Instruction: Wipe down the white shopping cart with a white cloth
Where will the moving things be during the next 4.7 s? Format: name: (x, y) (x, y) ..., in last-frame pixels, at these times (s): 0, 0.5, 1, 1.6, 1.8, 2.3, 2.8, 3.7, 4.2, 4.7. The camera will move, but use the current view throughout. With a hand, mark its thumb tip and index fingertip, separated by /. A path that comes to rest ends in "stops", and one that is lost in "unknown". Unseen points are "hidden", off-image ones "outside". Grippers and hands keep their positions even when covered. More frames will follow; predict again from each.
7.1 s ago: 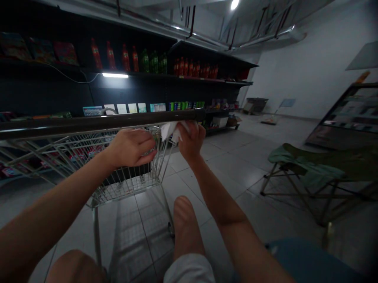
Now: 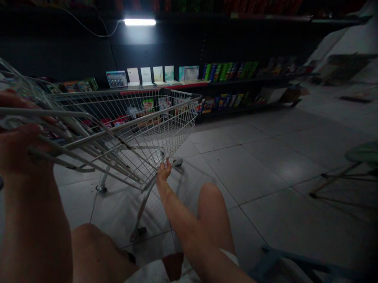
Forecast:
white cloth: hidden (141, 131) (120, 113) (144, 157) (129, 142) (154, 178) (113, 120) (155, 112) (106, 111) (157, 162)
white wire shopping cart: hidden hidden (124, 141) (125, 145) (120, 140) (118, 145) (109, 146) (109, 144) stops

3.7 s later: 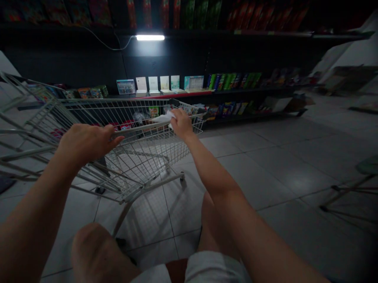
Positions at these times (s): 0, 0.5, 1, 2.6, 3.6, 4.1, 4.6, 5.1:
white cloth: (165, 119) (122, 116) (164, 165) (169, 123) (174, 178) (204, 157) (208, 157) (166, 134)
white wire shopping cart: (126, 145) (126, 145) (125, 144) hidden (130, 146) (132, 145) (126, 150) (119, 154)
left hand: (121, 139)/(108, 134) (106, 134)/(94, 133) (104, 134)/(91, 132) unknown
right hand: (171, 118)/(166, 114) (137, 134)/(133, 131) (159, 159)/(158, 156) (177, 133)/(173, 133) (178, 180)/(176, 180) (206, 158)/(202, 153) (211, 167)/(206, 162) (180, 140)/(175, 135)

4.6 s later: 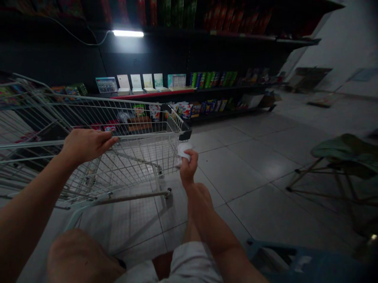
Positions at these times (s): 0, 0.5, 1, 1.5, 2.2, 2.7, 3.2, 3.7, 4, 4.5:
white cloth: (184, 152) (141, 132) (122, 134) (147, 172) hidden hidden (136, 155) (138, 131) (150, 151) (135, 170)
white wire shopping cart: (96, 151) (88, 154) (87, 154) (86, 157) (88, 155) (86, 156) (78, 149) (79, 144) (81, 143) (77, 144)
left hand: (116, 139)/(105, 143) (111, 142)/(98, 147) (113, 141)/(103, 143) (101, 146)/(92, 150) (164, 145)/(150, 142) (152, 148)/(138, 148) (133, 157)/(126, 157) (136, 158)/(127, 159) (139, 154)/(127, 156) (141, 152)/(132, 154)
right hand: (186, 161)/(182, 157) (155, 137)/(150, 133) (125, 133)/(125, 132) (151, 180)/(147, 182) (168, 136)/(168, 140) (162, 139)/(166, 142) (146, 165)/(149, 163) (146, 133)/(144, 130) (147, 157)/(149, 151) (133, 180)/(136, 173)

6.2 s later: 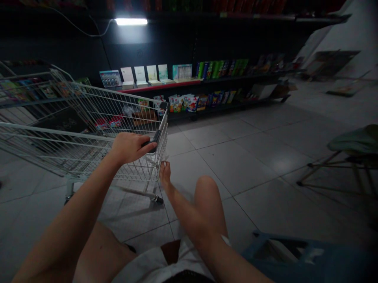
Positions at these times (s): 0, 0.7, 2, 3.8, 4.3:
white cloth: (162, 166) (147, 117) (160, 125) (172, 159) (159, 176)
white wire shopping cart: (92, 137) (90, 139) (103, 146) (118, 135) (113, 138)
left hand: (156, 144)/(143, 147) (150, 147)/(142, 151) (131, 175)/(122, 175) (138, 148)/(130, 157) (141, 146)/(133, 154)
right hand: (160, 164)/(160, 164) (157, 132)/(156, 130) (153, 114)/(161, 118) (171, 162)/(170, 159) (163, 170)/(165, 163)

